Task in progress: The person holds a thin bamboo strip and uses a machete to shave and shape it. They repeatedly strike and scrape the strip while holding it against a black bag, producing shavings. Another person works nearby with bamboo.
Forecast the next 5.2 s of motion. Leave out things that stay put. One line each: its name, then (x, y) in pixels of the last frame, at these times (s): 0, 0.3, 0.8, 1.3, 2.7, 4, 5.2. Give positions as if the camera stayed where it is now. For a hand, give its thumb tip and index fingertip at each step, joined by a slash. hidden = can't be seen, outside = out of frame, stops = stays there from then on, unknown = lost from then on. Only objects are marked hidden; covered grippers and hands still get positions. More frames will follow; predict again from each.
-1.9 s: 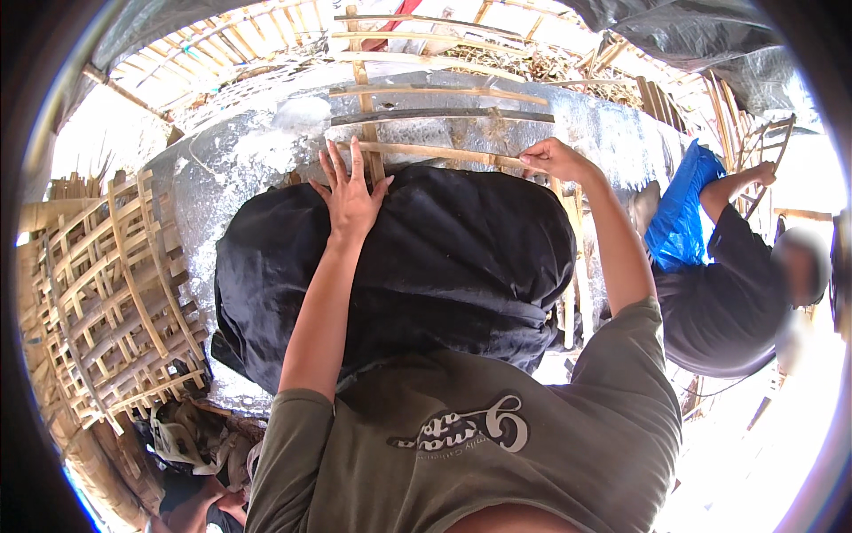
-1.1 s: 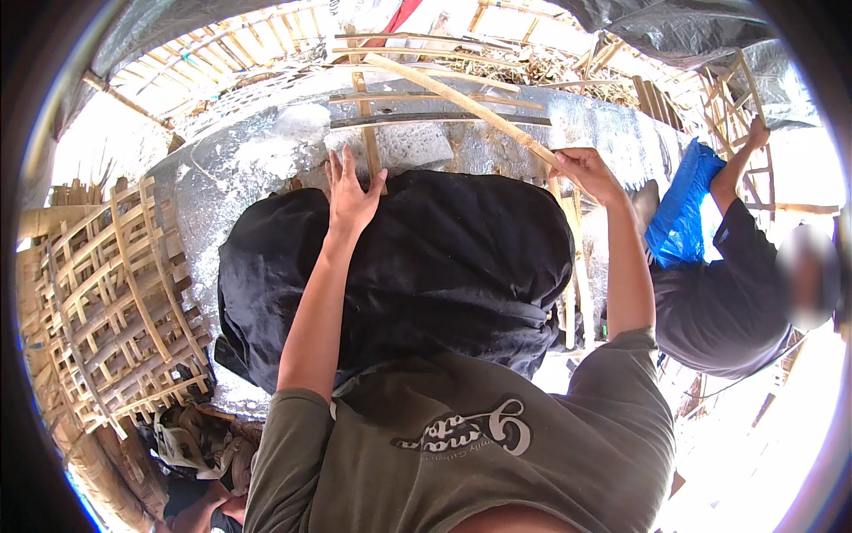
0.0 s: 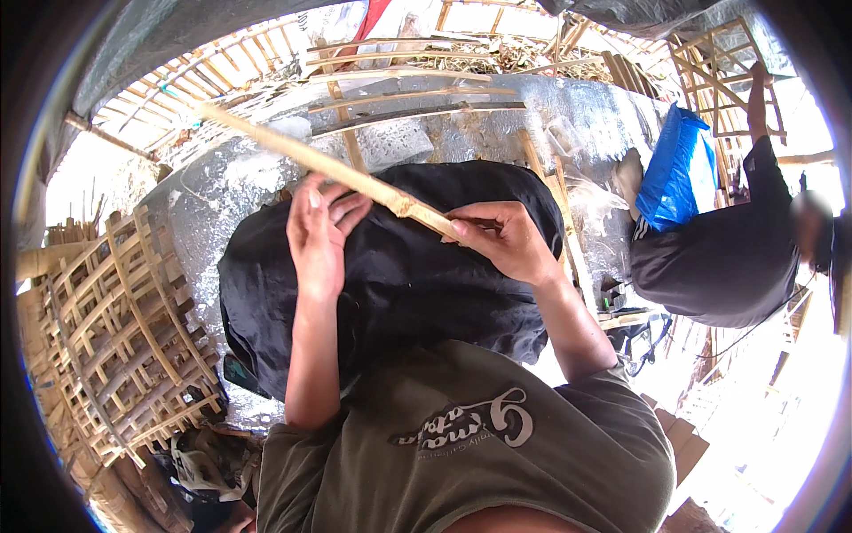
thin bamboo strip with a knot: (366, 185) (440, 101) (374, 141) (383, 141) (387, 138) (382, 133) (422, 145)
long steel machete: hidden hidden hidden hidden hidden (338, 215) (401, 116)
left hand: (313, 195)/(334, 174) (456, 258)/(464, 240) (370, 251)/(391, 256) (384, 248)/(398, 255) (372, 237)/(392, 241) (385, 237)/(403, 248) (404, 275)/(404, 278)
right hand: (455, 223)/(447, 219) (448, 160)/(435, 147) (542, 264)/(549, 257) (520, 293)/(533, 280) (548, 277)/(558, 271) (440, 290)/(456, 269) (497, 180)/(496, 153)

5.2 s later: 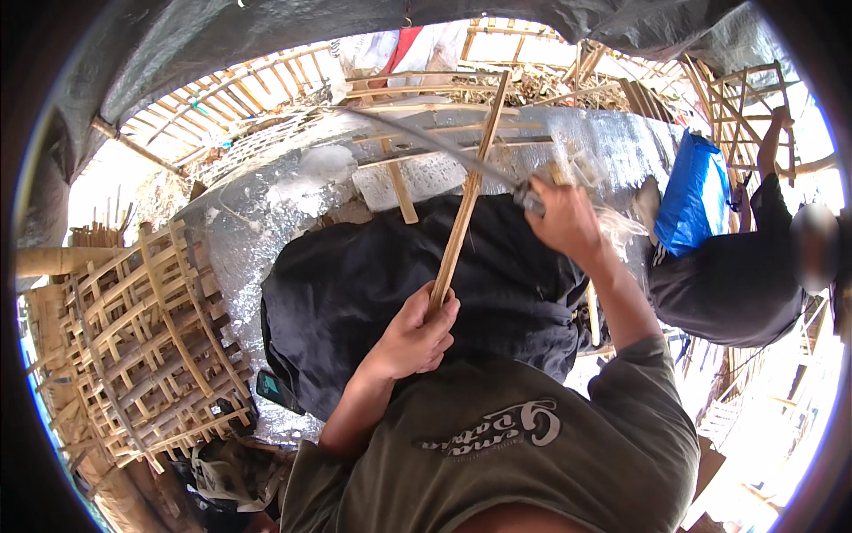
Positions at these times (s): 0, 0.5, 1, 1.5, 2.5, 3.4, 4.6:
thin bamboo strip with a knot: (473, 183) (472, 183) (478, 154) (483, 142) (474, 158) (459, 151) (461, 158)
long steel machete: (446, 151) (434, 152) (405, 138) (422, 90) (498, 66) (419, 108) (464, 81)
left hand: (456, 299)/(455, 302) (448, 314)/(439, 309) (447, 294)/(435, 290) (436, 287)/(426, 286) (422, 305)/(418, 304) (416, 296)/(406, 292) (419, 306)/(417, 305)
right hand: (533, 212)/(532, 187) (520, 204)/(515, 177) (522, 192)/(517, 163) (534, 179)/(533, 146) (572, 129)/(572, 114) (536, 154)/(522, 130) (560, 149)/(552, 130)

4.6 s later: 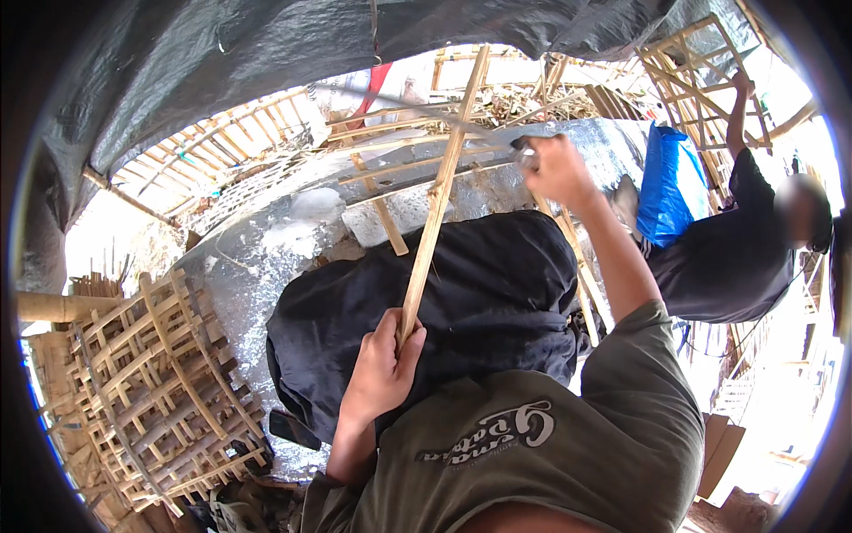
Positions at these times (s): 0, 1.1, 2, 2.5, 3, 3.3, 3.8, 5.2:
thin bamboo strip with a knot: (441, 189) (458, 189) (472, 199) (480, 200) (452, 188) (453, 207) (464, 197) (454, 210)
long steel machete: (437, 116) (425, 123) (426, 161) (422, 176) (409, 144) (427, 128) (412, 134) (512, 80)
left hand: (419, 329)/(417, 329) (425, 339)/(411, 290) (431, 342)/(423, 298) (430, 347)/(425, 303) (416, 343)/(407, 298) (417, 350)/(406, 305) (422, 345)/(413, 298) (410, 363)/(401, 318)
right hand: (532, 167)/(523, 150) (550, 162)/(541, 142) (553, 179)/(538, 157) (561, 174)/(549, 152) (538, 154)/(528, 141) (543, 150)/(532, 136) (545, 147)/(542, 135) (569, 123)/(566, 112)

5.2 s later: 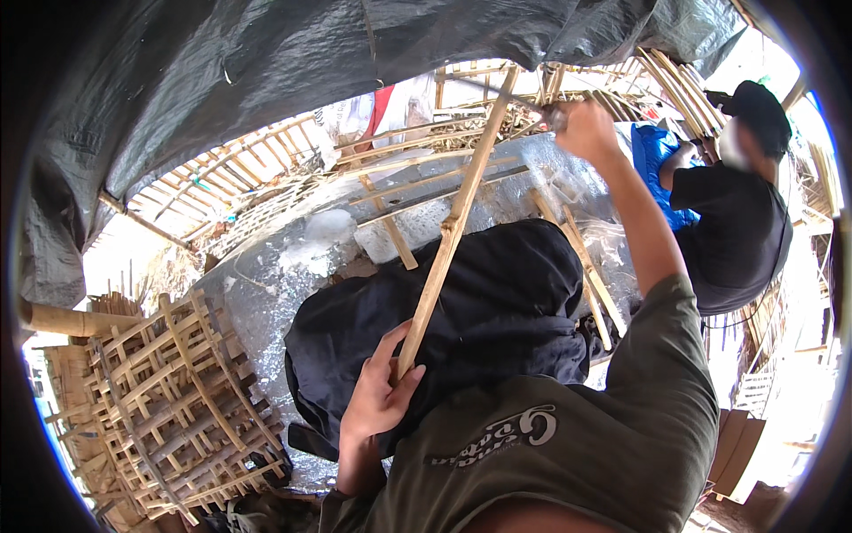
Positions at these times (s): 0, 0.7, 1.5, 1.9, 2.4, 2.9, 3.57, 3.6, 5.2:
thin bamboo strip with a knot: (454, 223) (480, 229) (489, 236) (488, 243) (452, 229) (434, 232) (455, 225) (454, 219) (424, 232)
long steel machete: (503, 95) (556, 60) (565, 73) (552, 74) (549, 90) (400, 219) (396, 222) (395, 212) (415, 146)
left hand: (419, 368)/(409, 325) (439, 352)/(428, 317) (447, 350)/(441, 329) (434, 333)/(463, 350) (422, 319)/(434, 335) (421, 319)/(428, 329) (431, 323)/(437, 339) (431, 321)/(437, 338) (408, 340)/(409, 350)
right hand: (562, 130)/(558, 119) (554, 134)/(552, 134) (525, 140)/(515, 130) (514, 140)/(497, 136) (530, 163)/(529, 163) (503, 239)/(498, 215) (520, 201)/(512, 188) (522, 193)/(514, 180) (510, 143)/(507, 138)

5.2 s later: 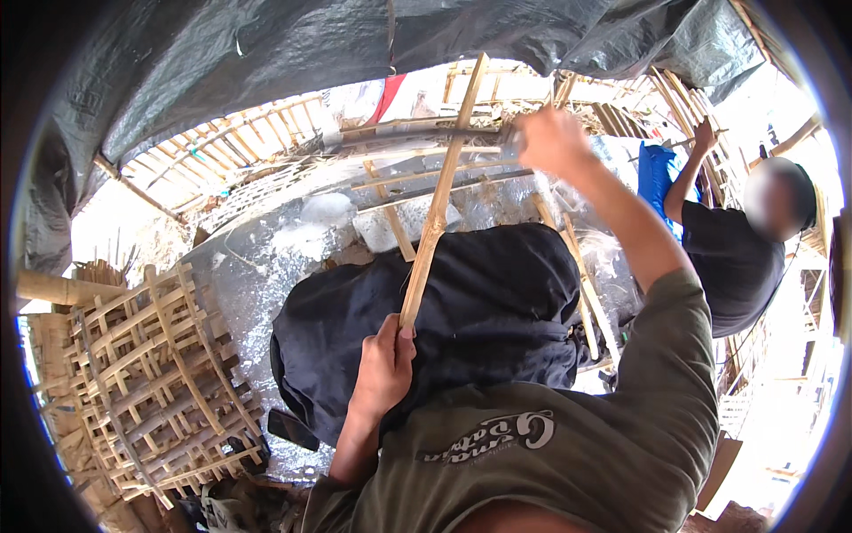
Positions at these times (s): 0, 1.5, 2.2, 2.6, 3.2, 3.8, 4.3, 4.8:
thin bamboo strip with a knot: (435, 220) (383, 195) (368, 209) (382, 202) (390, 207) (423, 207) (423, 216) (433, 229)
long steel machete: (433, 132) (485, 53) (475, 59) (339, 175) (332, 214) (430, 134) (403, 116) (416, 145)
left hand: (407, 328)/(407, 338) (383, 309)/(397, 322) (369, 309)/(397, 318) (386, 307)/(398, 314) (389, 304)/(385, 305) (412, 312)/(404, 313) (405, 318)/(396, 316) (414, 330)/(406, 327)
right hand: (529, 142)/(526, 136) (554, 120)/(561, 113) (518, 139)/(524, 137) (463, 194)/(458, 175) (464, 193)/(459, 179) (504, 154)/(501, 141) (512, 148)/(514, 141) (512, 166)/(514, 155)

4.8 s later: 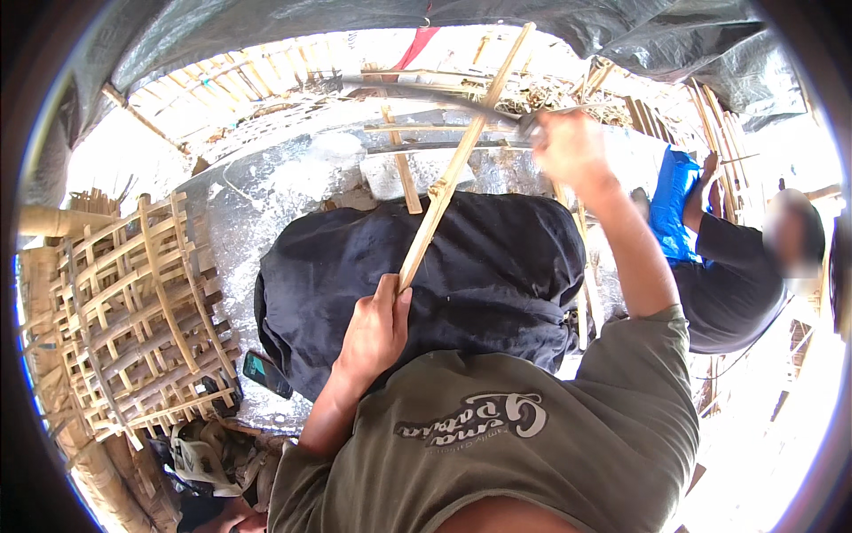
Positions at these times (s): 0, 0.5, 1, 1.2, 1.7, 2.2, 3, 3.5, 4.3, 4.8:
thin bamboo strip with a knot: (443, 188) (458, 198) (454, 198) (454, 195) (466, 213) (439, 163) (422, 191) (427, 198) (446, 214) (455, 212)
long steel machete: (439, 99) (453, 96) (493, 43) (434, 111) (489, 73) (529, 65) (409, 131) (377, 179) (459, 104) (458, 102)
left hand: (407, 293)/(399, 289) (415, 296)/(409, 291) (413, 297)/(405, 292) (415, 294)/(408, 287) (421, 306)/(415, 299) (405, 279)/(409, 290) (418, 278)/(414, 277) (416, 277)/(410, 281) (417, 300)/(409, 306) (421, 301)/(413, 301)
right hand: (537, 139)/(541, 128) (554, 137)/(551, 126) (576, 119)/(576, 114) (547, 140)/(550, 132) (568, 132)/(572, 127) (572, 144)/(581, 143) (502, 182)/(503, 164) (481, 209)/(480, 192) (538, 163)/(542, 151) (547, 152)/(551, 144)

